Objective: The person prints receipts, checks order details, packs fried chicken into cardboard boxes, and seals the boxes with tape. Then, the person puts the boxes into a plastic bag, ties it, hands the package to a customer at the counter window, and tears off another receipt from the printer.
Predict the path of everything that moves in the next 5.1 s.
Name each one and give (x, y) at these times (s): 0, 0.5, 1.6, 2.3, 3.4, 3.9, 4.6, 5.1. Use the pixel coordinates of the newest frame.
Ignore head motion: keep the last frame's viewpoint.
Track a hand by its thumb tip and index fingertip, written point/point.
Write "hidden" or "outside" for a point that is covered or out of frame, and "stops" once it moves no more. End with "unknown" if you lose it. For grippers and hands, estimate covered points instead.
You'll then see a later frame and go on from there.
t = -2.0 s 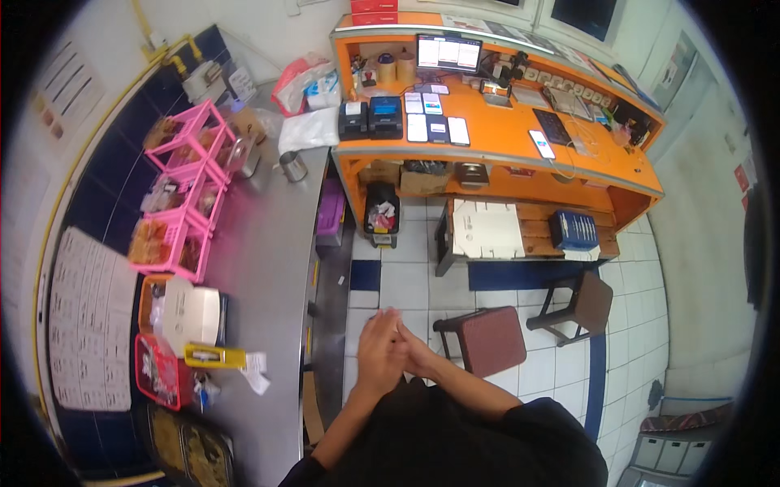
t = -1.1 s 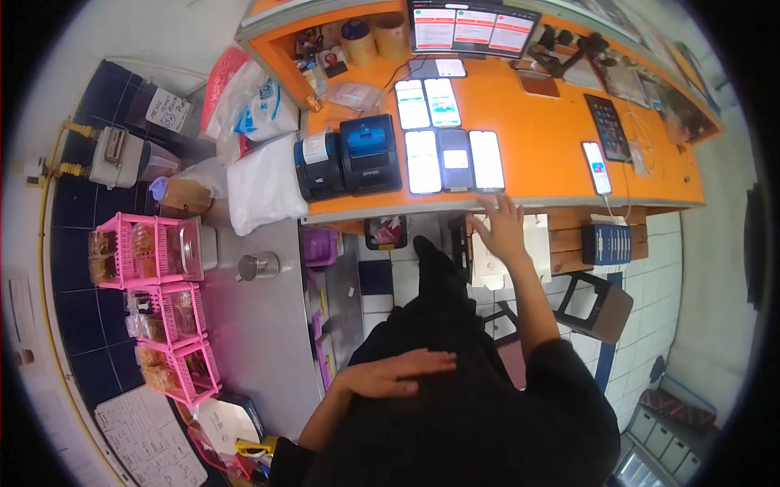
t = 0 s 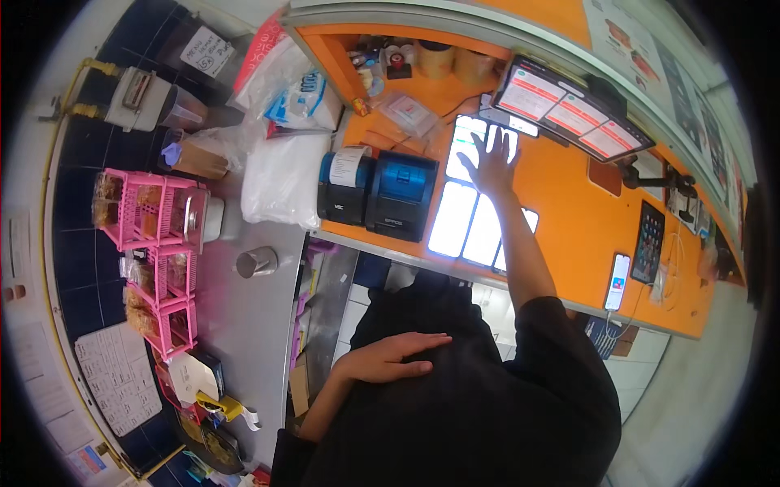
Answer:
printed receipt, upper piece: (346, 167) (346, 167) (315, 307) outside outside outside outside outside
left hand: (430, 368)/(449, 336) (402, 294)/(406, 283) (285, 312)/(311, 295) outside outside outside outside outside
right hand: (461, 160)/(476, 138) (410, 138)/(415, 134) (311, 327)/(309, 316) outside outside outside outside outside

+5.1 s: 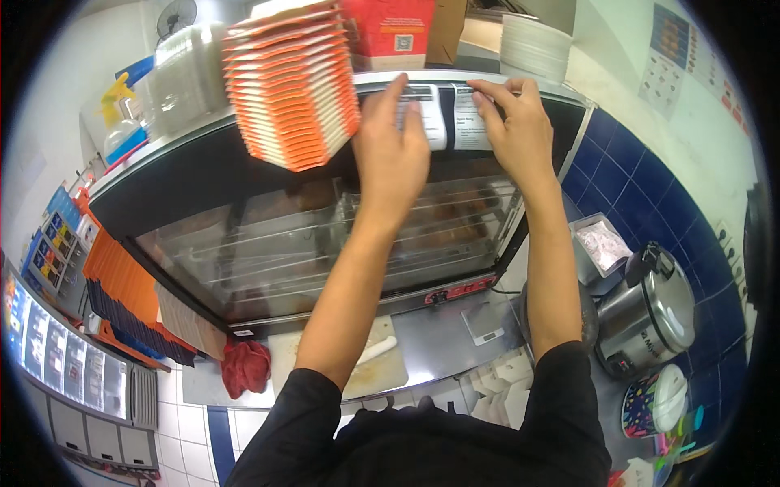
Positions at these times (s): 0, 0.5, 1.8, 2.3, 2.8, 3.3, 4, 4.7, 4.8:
left hand: (417, 107)/(402, 81) (415, 107)/(399, 85) (431, 61)/(427, 32) (566, 422)/(568, 413) (623, 470)/(605, 463) outside unknown
right hand: (481, 99)/(480, 85) (483, 103)/(483, 86) outside unknown

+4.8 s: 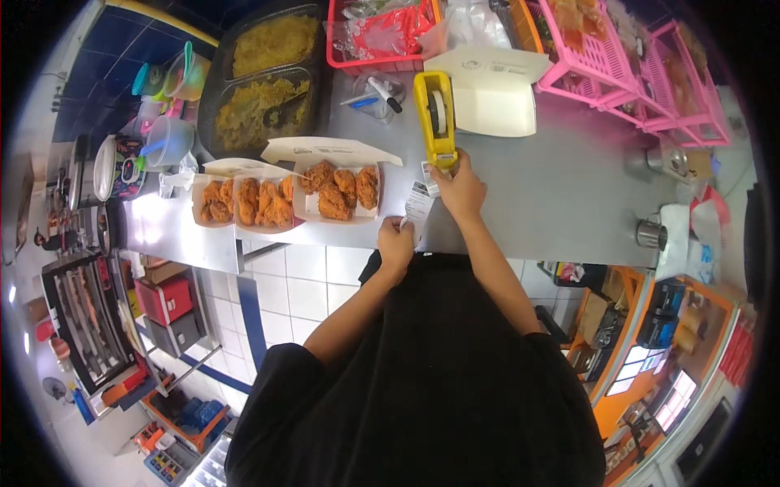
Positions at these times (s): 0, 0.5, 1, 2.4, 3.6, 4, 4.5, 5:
long order receipt: (418, 209) (483, 221) (502, 186) (499, 161) stops
left hand: (409, 222)/(404, 223) (474, 244)/(465, 239) (497, 207)/(498, 178) (485, 198)/(469, 177) (493, 191)/(483, 166) (493, 190)/(483, 164) (493, 191)/(479, 162) (495, 205)/(493, 182)
right hand: (430, 169)/(457, 153) (493, 189)/(478, 186) (505, 159)/(510, 150) (527, 193)/(529, 181) (505, 187)/(505, 163) (504, 186)/(505, 163) (504, 186)/(506, 161) (506, 196)/(507, 172)

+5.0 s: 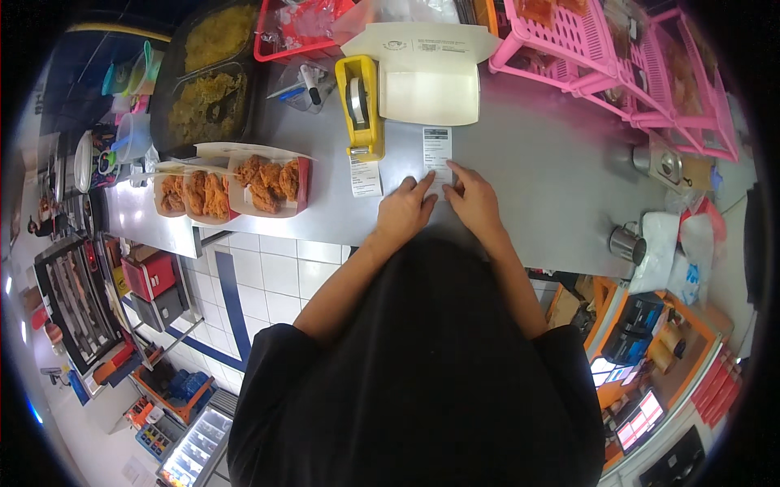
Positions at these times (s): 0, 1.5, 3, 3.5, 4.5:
cardboard box of dark fried chicken: (269, 184) (269, 182) (282, 168) stops
cardboard box of fried chicken drumsticks: (208, 195) (208, 195) (208, 195) (210, 194) (192, 197)
long order receipt: (438, 156) (345, 243) (347, 252) (351, 248) (280, 419)
left hand: (433, 198)/(431, 173) (268, 207)/(265, 196) (243, 182)/(264, 170) (240, 179)/(253, 170) (254, 166)/(261, 160)
right hand: (447, 188)/(451, 162) (345, 239)/(350, 222) (338, 257)/(344, 231) (343, 253)/(350, 224) (220, 423)/(202, 407)

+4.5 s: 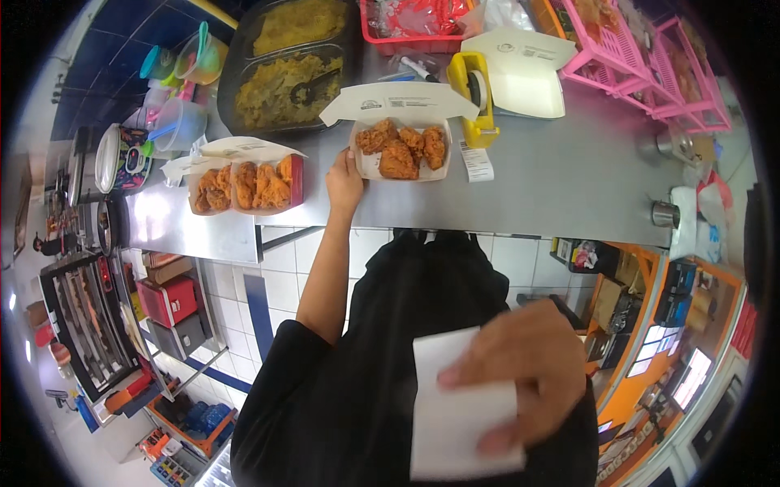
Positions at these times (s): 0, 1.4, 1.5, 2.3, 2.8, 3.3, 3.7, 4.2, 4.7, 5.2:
cardboard box of dark fried chicken: (400, 149) (387, 171) (388, 171) (386, 185) (389, 196) (453, 216) (558, 200) (564, 183) (565, 181) (558, 176)
long order receipt: (463, 408) (442, 451) stops
left hand: (350, 150)/(351, 149) (339, 174)/(346, 160) (338, 175)/(348, 163) (364, 169)/(353, 139) (364, 221)/(384, 163) (435, 242)/(465, 200) (538, 214)/(577, 186) (544, 195)/(577, 175) (494, 154)/(488, 128) (467, 129)/(471, 130)
right hand: (477, 407)/(458, 391) (445, 177)/(433, 152) (445, 178)/(434, 155) (399, 169)/(397, 142) (406, 216)/(388, 164) (476, 249)/(462, 199) (561, 227)/(573, 185) (558, 209)/(574, 176) (560, 209)/(563, 183) (558, 203)/(568, 174)

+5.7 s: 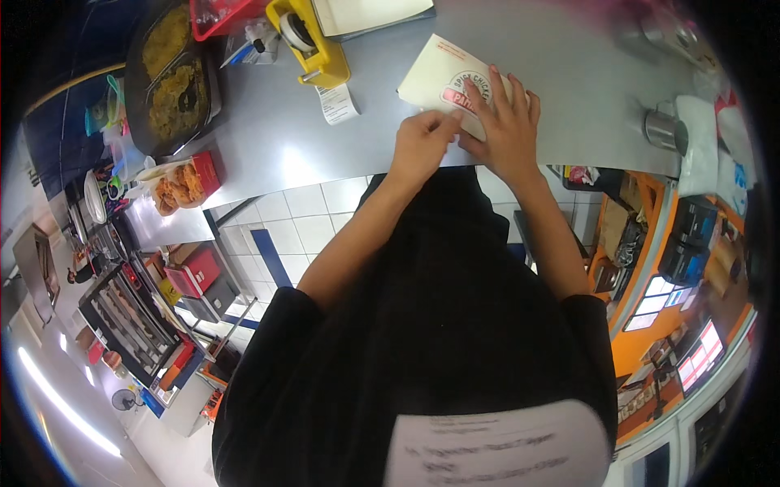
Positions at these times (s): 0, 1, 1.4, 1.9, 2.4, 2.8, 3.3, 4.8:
cardboard box of fried chicken drumsticks: (191, 180) (191, 180) (207, 171) (255, 137) (241, 144) (246, 142) (244, 141) (258, 140)
left hand: (460, 117)/(458, 136) (186, 208)/(186, 210) (192, 203)/(198, 195) (233, 148)/(246, 154) (194, 143)/(177, 130) (232, 157)/(223, 137) (222, 152)/(224, 140) (257, 167)/(243, 121)

